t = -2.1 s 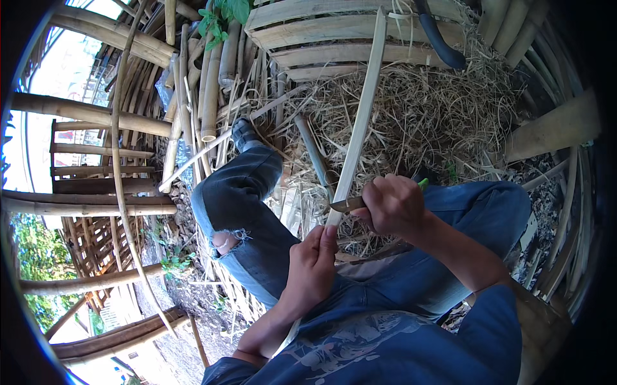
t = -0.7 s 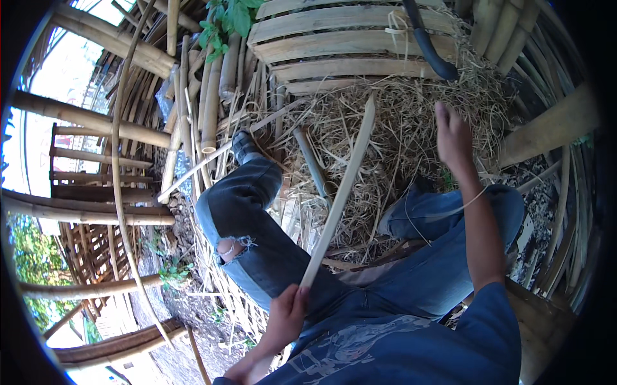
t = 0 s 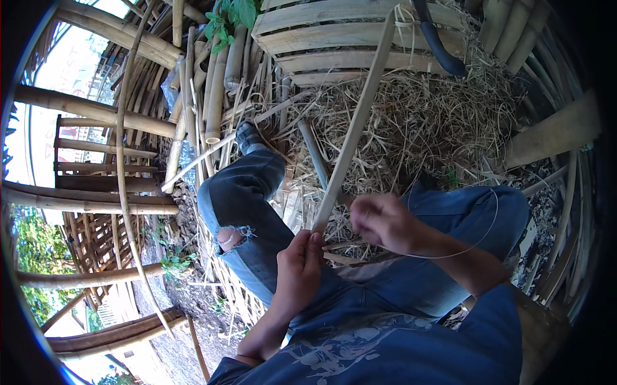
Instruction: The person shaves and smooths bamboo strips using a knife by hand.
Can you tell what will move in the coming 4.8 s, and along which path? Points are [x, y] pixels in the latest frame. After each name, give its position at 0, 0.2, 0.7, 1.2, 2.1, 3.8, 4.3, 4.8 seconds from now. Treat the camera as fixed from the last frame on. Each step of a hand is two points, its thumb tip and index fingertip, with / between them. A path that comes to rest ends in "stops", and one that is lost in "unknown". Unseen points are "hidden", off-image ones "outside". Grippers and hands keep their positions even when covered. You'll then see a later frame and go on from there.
long flat bamboo strip: [341, 168] [363, 170] [367, 179] [366, 175] [363, 197] [342, 183] [359, 204] [346, 207]
small knife with green handle: [347, 201] [332, 230] [332, 234] [353, 207] [408, 135] [352, 193] [396, 129] [366, 174]
left hand: [317, 235]/[323, 245] [329, 241]/[330, 246] [332, 246]/[331, 249] [326, 248]/[326, 253] [308, 278]/[307, 286] [324, 261]/[323, 270] [317, 291]/[314, 297] [299, 302]/[301, 310]
right hand: [353, 205]/[356, 229] [337, 229]/[348, 254] [338, 232]/[349, 255] [354, 207]/[363, 228] [414, 133]/[419, 158] [354, 197]/[368, 196] [396, 136]/[404, 144] [444, 103]/[446, 112]

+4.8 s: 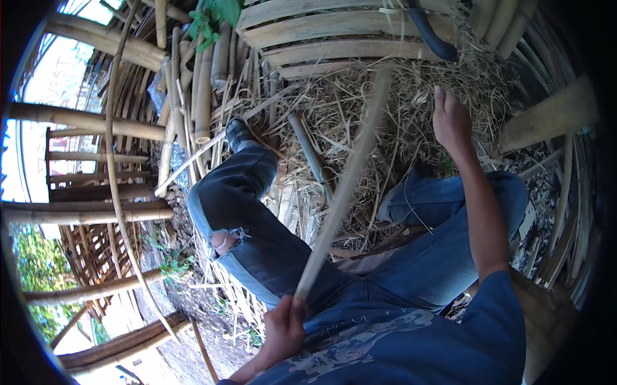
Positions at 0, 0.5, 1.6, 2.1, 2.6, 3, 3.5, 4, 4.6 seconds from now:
long flat bamboo strip: [341, 200] [326, 174] [361, 202] [305, 181] [318, 171] [320, 170] [328, 173] [338, 183] [343, 194]
small knife with green handle: [360, 166] [327, 217] hidden [326, 217] [332, 200] [334, 193] [346, 171] [358, 146] [372, 126]
left hand: [300, 300]/[303, 309] [310, 259]/[312, 268] [315, 298]/[312, 308] [300, 245]/[311, 251] [315, 234]/[316, 232] [316, 228]/[321, 229] [321, 227]/[326, 229] [327, 239]/[330, 240] [325, 266]/[330, 266]
right hand: [435, 90]/[437, 98] [333, 226]/[347, 224] [410, 105]/[414, 121] [336, 217]/[347, 213] [332, 205]/[353, 199] [334, 193]/[357, 185] [346, 175]/[367, 167] [362, 151]/[378, 148] [377, 129]/[389, 126]

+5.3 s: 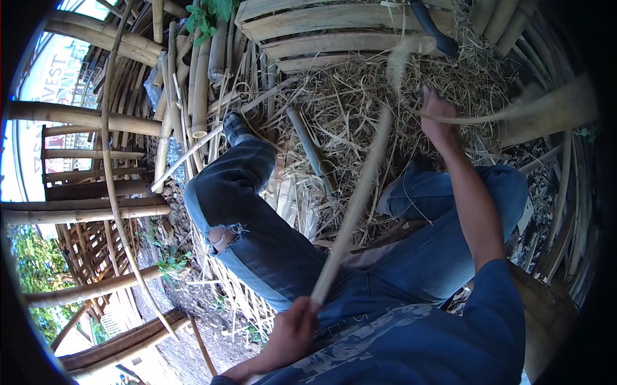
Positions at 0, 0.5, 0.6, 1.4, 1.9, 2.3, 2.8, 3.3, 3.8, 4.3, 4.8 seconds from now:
long flat bamboo strip: [356, 212] [324, 175] [326, 175] [333, 169] [369, 186] [359, 202] [341, 217] [316, 180] [377, 172] [343, 167] [349, 172]
small knife with green handle: [355, 154] [336, 189] [331, 213] [340, 195] [393, 102] [393, 102] [390, 120] [385, 144] [428, 110] [340, 188] [340, 210]
left hand: [312, 301]/[315, 304] [313, 251]/[318, 249] [317, 248]/[322, 246] [328, 241]/[327, 243] [342, 272]/[342, 275] [326, 291]/[329, 296] [298, 316]/[302, 322] [306, 263]/[314, 265] [338, 244]/[350, 251] [321, 239]/[332, 249] [319, 246]/[322, 270]
right hand: [421, 94]/[427, 102] [342, 192]/[359, 191] [332, 218]/[351, 213] [336, 202]/[362, 187] [391, 109]/[408, 112] [397, 103]/[409, 101] [413, 111]/[419, 112] [366, 144]/[372, 158] [404, 104]/[399, 115] [346, 194]/[351, 206] [344, 209]/[351, 221]

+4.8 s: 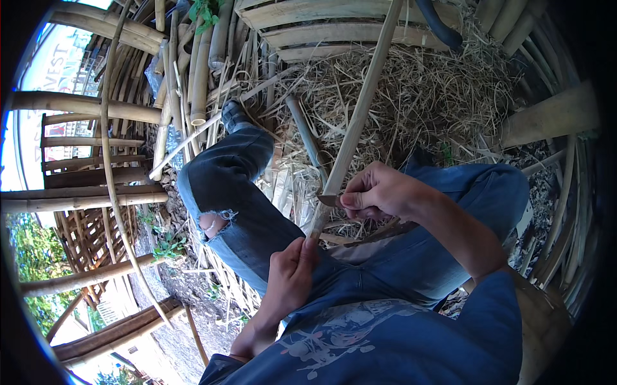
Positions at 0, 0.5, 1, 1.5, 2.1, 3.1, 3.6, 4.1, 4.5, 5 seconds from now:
long flat bamboo strip: [343, 162] [338, 165] [324, 164] [356, 171] [326, 166] [334, 164] [360, 168] [335, 171] [365, 176] [344, 159]
small knife with green handle: [333, 201] [331, 201] [330, 201] [327, 203] [323, 206] [334, 183] [337, 173] [340, 164] [341, 167] [342, 171]
left hand: [309, 238]/[313, 263] [305, 248]/[311, 270] [306, 242]/[316, 266] [319, 259]/[325, 281] [316, 246]/[315, 255] [319, 246]/[320, 248] [320, 267]/[319, 271] [314, 262]/[313, 265] [311, 277]/[311, 280] [306, 266]/[305, 281]
right hand: [337, 200]/[343, 213] [359, 154]/[367, 169] [326, 207]/[350, 201] [372, 128]/[387, 138] [329, 211]/[346, 207] [334, 189]/[356, 186] [408, 93]/[417, 107] [342, 172]/[360, 172] [402, 99]/[415, 113] [344, 177]/[358, 178]

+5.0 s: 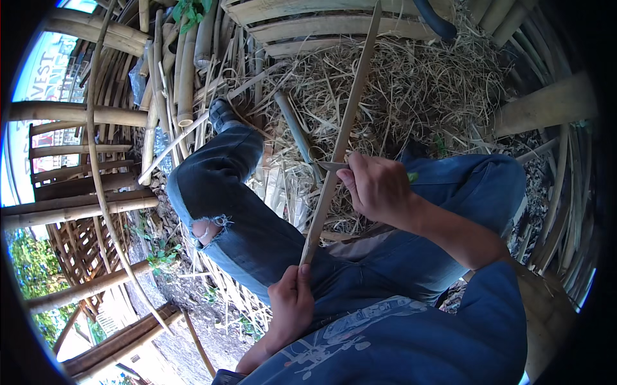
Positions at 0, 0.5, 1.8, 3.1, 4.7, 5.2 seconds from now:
long flat bamboo strip: [339, 154] [337, 168] [344, 167] [241, 1] outside [372, 50]
small knife with green handle: [339, 167] [346, 150] [382, 94] [371, 121] [297, 56] [353, 103]
left hand: [306, 267]/[306, 281] [306, 270]/[305, 285] [295, 277]/[294, 286] unknown
right hand: [342, 173]/[355, 174] [354, 149]/[368, 157] [376, 101]/[387, 115] [348, 140]/[344, 140] [312, 54]/[335, 103] [363, 100]/[365, 120]

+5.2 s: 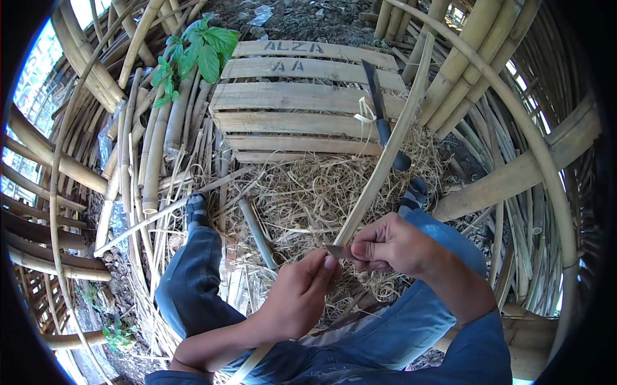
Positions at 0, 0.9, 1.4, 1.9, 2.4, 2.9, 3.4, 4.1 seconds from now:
long flat bamboo strip: [359, 212] [320, 220] [329, 207] [320, 206] [315, 207] [318, 209] [320, 213] [315, 212]
small knife with green handle: [340, 251] [331, 250] [326, 249] [323, 247] [320, 248] [434, 229] [316, 260] [320, 247]
left hand: [333, 259]/[335, 279] [305, 268]/[319, 276] [317, 256]/[320, 262] [310, 258]/[311, 261] [307, 260]/[308, 262] [303, 266]/[314, 272] [306, 266]/[316, 271] [304, 261]/[313, 271]
right hand: [349, 250]/[348, 262] [381, 214]/[379, 226] [330, 256]/[346, 258] [321, 252]/[345, 250] [319, 252]/[340, 252] [371, 189]/[388, 201] [320, 266]/[335, 259] [316, 254]/[350, 240]

